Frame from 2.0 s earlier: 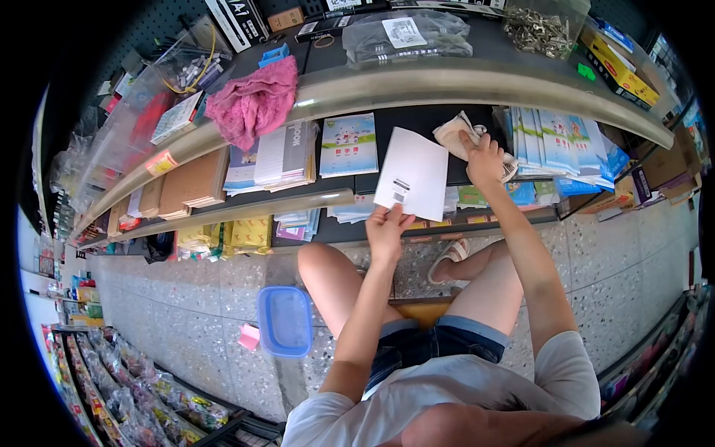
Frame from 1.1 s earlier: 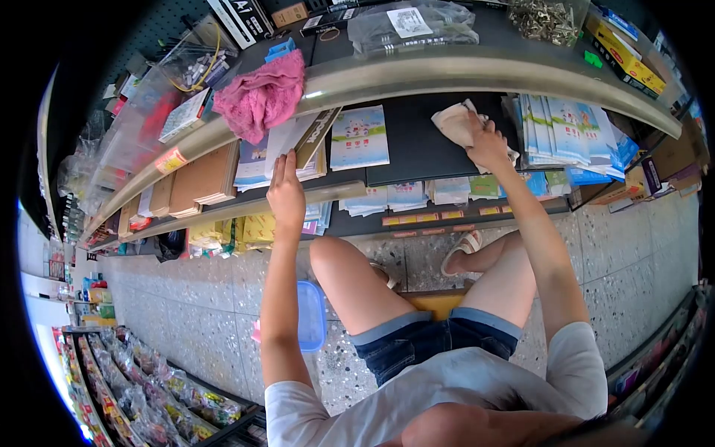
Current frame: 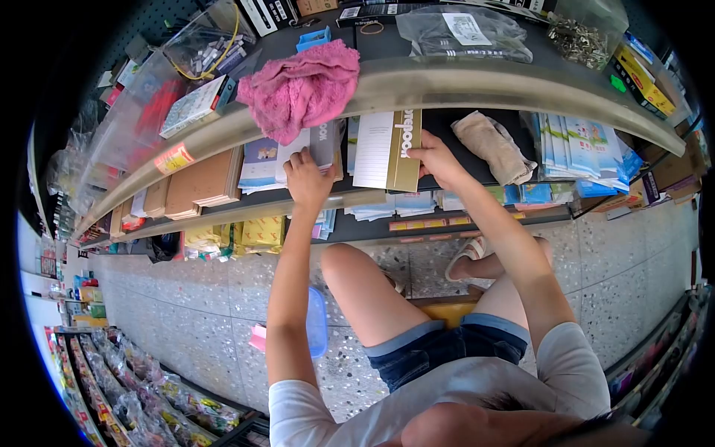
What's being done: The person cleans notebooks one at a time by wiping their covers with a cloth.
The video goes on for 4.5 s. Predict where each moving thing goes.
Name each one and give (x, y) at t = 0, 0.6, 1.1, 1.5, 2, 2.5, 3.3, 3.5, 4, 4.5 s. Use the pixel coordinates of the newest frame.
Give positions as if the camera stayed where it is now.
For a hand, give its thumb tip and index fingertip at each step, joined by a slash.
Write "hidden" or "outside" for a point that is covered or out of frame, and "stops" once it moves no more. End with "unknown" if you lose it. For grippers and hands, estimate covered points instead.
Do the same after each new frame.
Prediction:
olive and white notebook: (388, 149) (319, 159) (326, 159) hidden hidden hidden hidden hidden hidden hidden
grey and white notebook: (306, 149) (280, 149) (293, 158) (301, 155) (309, 156) (302, 150) stops
blue cartoon-cover notebook: (593, 146) (593, 146) (593, 146) (593, 146) (593, 146) (597, 147) (538, 158) (503, 155) (438, 178) (462, 188)
left hand: (331, 168)/(305, 152) (288, 143)/(282, 158) (315, 157)/(302, 155) (323, 168)/(308, 159) (323, 174)/(312, 157) (409, 198)/(400, 177) (510, 190)/(515, 187) (472, 190)/(479, 193) (415, 212)/(419, 203) (434, 218)/(440, 213)
right hand: (407, 153)/(401, 140) (334, 145)/(331, 138) (316, 140)/(312, 142) (326, 136)/(326, 122) (374, 161)/(367, 142) (573, 166)/(584, 160) (524, 190)/(528, 193) (489, 211)/(492, 209) (480, 162)/(483, 125) (499, 155)/(495, 120)

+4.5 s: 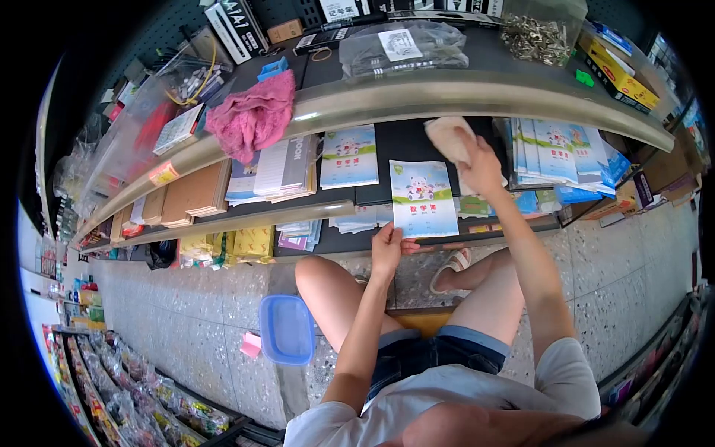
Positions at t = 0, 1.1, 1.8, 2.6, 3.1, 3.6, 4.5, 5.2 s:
beige cloth: (458, 145) (444, 178) (491, 169) (475, 192) (426, 206) (484, 160) (478, 159) (483, 247)
blue cartoon-cover notebook: (423, 199) (431, 196) (421, 181) (425, 178) (429, 185) stops
left hand: (399, 228)/(406, 224) (410, 223)/(416, 219) (401, 211)/(408, 205) (409, 208)/(413, 201) (407, 219)/(413, 215) (404, 221)/(410, 216) (399, 219)/(404, 216) (418, 232)/(412, 206)
right hand: (463, 165)/(456, 130) (455, 199)/(437, 170) (493, 188)/(489, 157) (480, 211)/(472, 182) (433, 213)/(415, 195) (483, 173)/(481, 149) (478, 169)/(472, 153) (486, 255)/(472, 237)

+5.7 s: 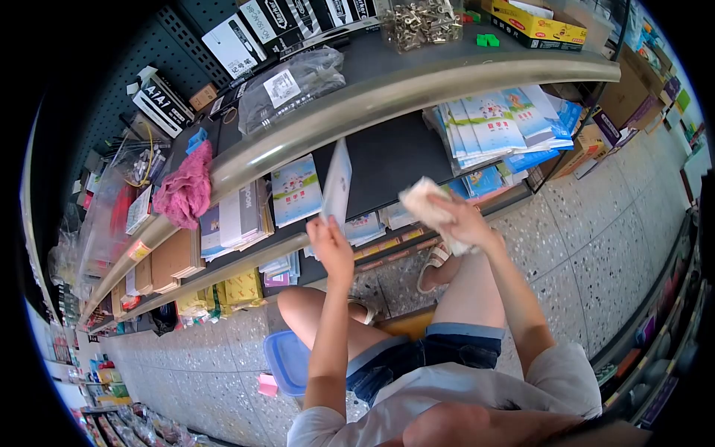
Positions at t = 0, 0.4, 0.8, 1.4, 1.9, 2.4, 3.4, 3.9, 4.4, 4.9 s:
beige cloth: (436, 210) (413, 140) (369, 212) (413, 180) (383, 197) (363, 189) (368, 199) (410, 158) (397, 185) (398, 169)
blue cartoon-cover notebook: (336, 186) (318, 232) (307, 237) (343, 215) (370, 201) (370, 206) (368, 198) (366, 197) (365, 190) (371, 181)
left hand: (333, 221)/(329, 209) (302, 262)/(309, 254) (293, 270)/(298, 263) (321, 239)/(324, 229) (347, 226)/(357, 222) (351, 230)/(363, 236) (353, 224)/(366, 231) (358, 223)/(369, 231) (375, 219)/(382, 226) (389, 211)/(390, 216)
right hand: (444, 226)/(430, 198) (405, 143)/(406, 127) (376, 223)/(346, 216) (421, 195)/(402, 176) (392, 211)/(367, 193) (362, 197)/(351, 189) (370, 208)/(355, 200) (417, 176)/(402, 154) (400, 192)/(386, 183) (407, 185)/(390, 164)

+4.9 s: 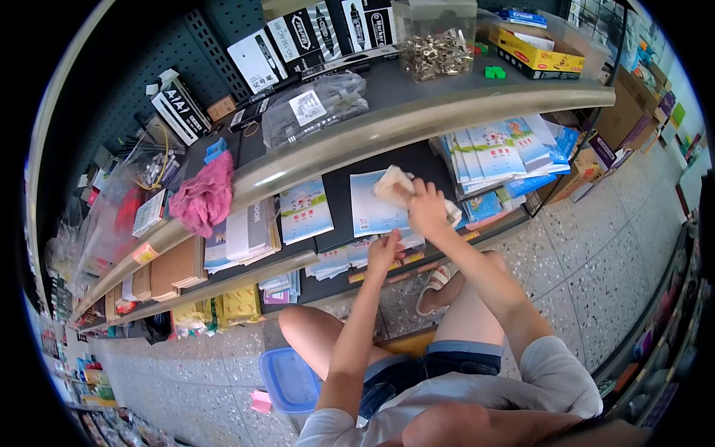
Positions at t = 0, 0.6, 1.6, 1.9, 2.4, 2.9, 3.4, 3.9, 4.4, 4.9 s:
beige cloth: (407, 192) (399, 222) (422, 220) (420, 204) (396, 212) (388, 207) (388, 180) (417, 167) stops
blue cartoon-cover notebook: (379, 203) (380, 199) (378, 201) (379, 201) (378, 201) (378, 201) (379, 202) (380, 201) (372, 199) (345, 226)
left hand: (396, 232)/(396, 238) (360, 253)/(357, 232) (359, 254)/(357, 232) (360, 254)/(358, 232) (359, 255)/(357, 230) (360, 255)/(357, 232) (360, 254)/(357, 230) (379, 242)/(363, 224) (365, 227)/(363, 222) (349, 254)/(350, 253)
right hand: (414, 208)/(399, 187) (399, 230)/(388, 217) (419, 227)/(412, 213) (417, 214)/(408, 196) (395, 218)/(385, 206) (390, 215)/(379, 203) (377, 183)/(371, 177) (405, 163)/(403, 157) (421, 176)/(411, 159) (423, 183)/(412, 164)

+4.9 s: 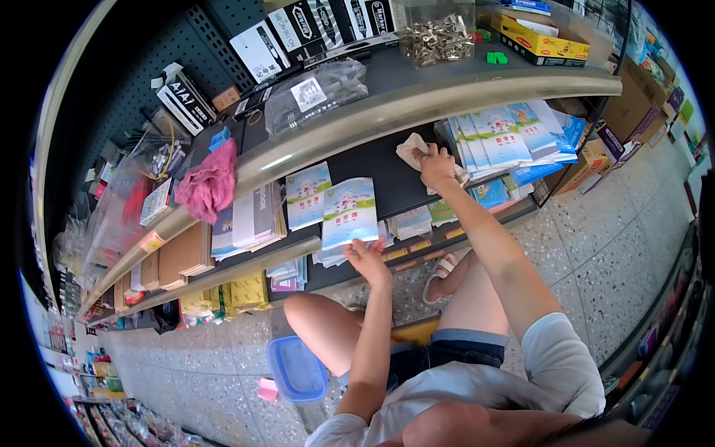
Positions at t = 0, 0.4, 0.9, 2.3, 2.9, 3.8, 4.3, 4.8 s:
beige cloth: (426, 158) (427, 166) (375, 224) (387, 183) (387, 183) (402, 175) (534, 171) (527, 175)
blue cartoon-cover notebook: (350, 212) (378, 208) (375, 200) (311, 195) stops
left hand: (354, 240)/(354, 239) (394, 234)/(399, 235) (369, 237)/(372, 234) (296, 216)/(298, 219) (295, 216)/(288, 214) (319, 209)/(309, 203) (478, 161)/(477, 156) (497, 157)/(499, 162)
right hand: (428, 169)/(417, 150) (430, 175)/(417, 157) (376, 230)/(359, 225) (387, 190)/(376, 176) (384, 188)/(377, 177) (406, 190)/(393, 168) (529, 193)/(534, 163) (527, 198)/(528, 168)

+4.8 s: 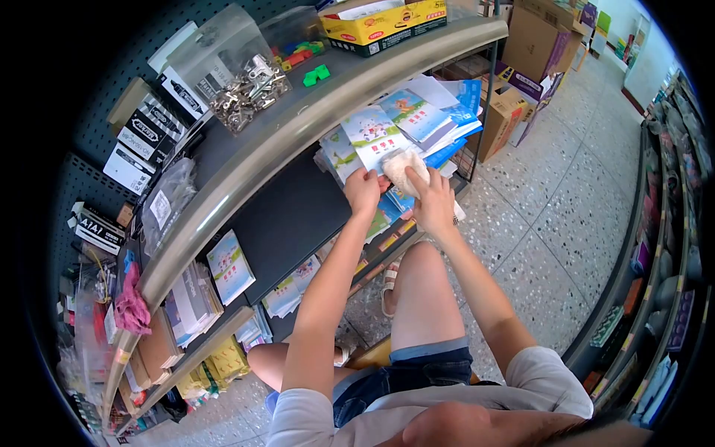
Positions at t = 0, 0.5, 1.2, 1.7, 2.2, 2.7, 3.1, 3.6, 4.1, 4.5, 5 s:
beige cloth: (412, 177) (335, 224) (274, 253) (289, 209) (276, 257) (301, 201) (282, 268) (320, 231) (290, 277) (327, 221) (333, 222)
blue cartoon-cover notebook: (377, 137) (293, 250) (285, 256) (289, 256) (284, 254) (288, 254) (279, 245) (280, 246) (279, 244) (279, 248) (274, 250)
left hand: (375, 170)/(380, 173) (298, 284)/(301, 283) (293, 287)/(293, 282) (292, 288)/(292, 281) (292, 286)/(293, 281) (292, 287)/(293, 282) (291, 276)/(291, 274) (289, 276)/(290, 277) (287, 280)/(295, 277) (284, 281)/(294, 283) (302, 273)/(290, 259)
right hand: (423, 200)/(410, 169) (356, 241)/(329, 220) (281, 260)/(261, 260) (277, 212)/(267, 204) (281, 263)/(262, 262) (299, 209)/(288, 197) (297, 276)/(271, 267) (323, 238)/(309, 227) (292, 287)/(276, 275) (330, 228)/(317, 216) (336, 231)/(325, 217)

